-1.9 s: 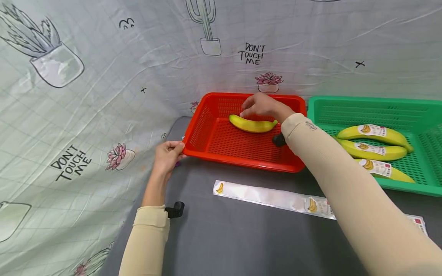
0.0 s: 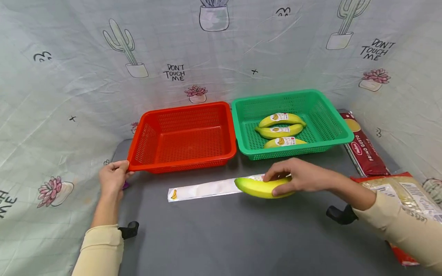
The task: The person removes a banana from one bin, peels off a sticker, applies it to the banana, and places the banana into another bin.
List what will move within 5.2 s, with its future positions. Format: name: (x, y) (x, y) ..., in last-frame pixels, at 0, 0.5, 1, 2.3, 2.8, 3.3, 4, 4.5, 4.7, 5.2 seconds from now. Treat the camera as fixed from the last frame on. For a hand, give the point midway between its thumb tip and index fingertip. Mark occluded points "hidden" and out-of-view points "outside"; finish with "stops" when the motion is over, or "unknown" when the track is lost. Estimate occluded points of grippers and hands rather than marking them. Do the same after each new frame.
yellow banana: (265, 189) (267, 208) stops
banana label sticker: hidden (258, 181) (258, 181) (258, 181) (258, 181) (258, 181) (257, 181) (258, 180) (259, 179) (265, 176)
left hand: (127, 163) (126, 162) (152, 156) (240, 181) (240, 179) (240, 180) (241, 180) (239, 179) (238, 180) (236, 182)
right hand: (266, 190) (267, 208) (266, 207) (267, 208) (266, 193) (254, 173) (253, 177) (255, 177) (257, 176) (263, 173)

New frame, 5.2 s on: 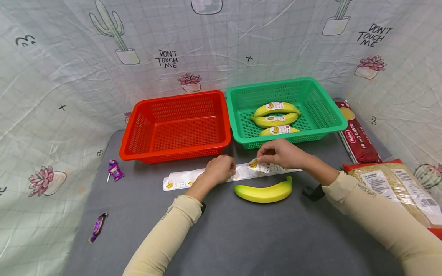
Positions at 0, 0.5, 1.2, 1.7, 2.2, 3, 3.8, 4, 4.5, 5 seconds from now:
banana label sticker: (259, 165) (262, 164) (256, 167) (256, 166) (259, 163) (265, 186) (264, 191) stops
left hand: (231, 172) (234, 168) (248, 164) (246, 163) (248, 161) (256, 187) (257, 193) stops
right hand: (257, 162) (261, 160) (254, 163) (256, 159) (266, 169) (276, 191) (276, 196) (276, 196) (275, 196) (267, 192)

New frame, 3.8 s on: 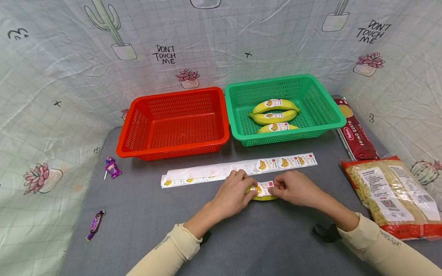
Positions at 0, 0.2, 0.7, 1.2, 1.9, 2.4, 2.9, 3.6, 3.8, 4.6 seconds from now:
yellow banana: (262, 192) (262, 193) (262, 192) (263, 193) (263, 193) (264, 192) (266, 191) (266, 190) (266, 190) (286, 113)
banana label sticker: (263, 189) (263, 189) (263, 189) (262, 190) (263, 190) (263, 190) (264, 189) (264, 188) (264, 188) (284, 111)
left hand: (256, 191) (258, 191) (255, 189) (256, 190) (255, 190) (255, 191) (255, 192) (254, 190) (254, 190) (273, 114)
right hand: (275, 193) (275, 194) (274, 194) (266, 190) (272, 191) (272, 190) (314, 119) (341, 119) stops

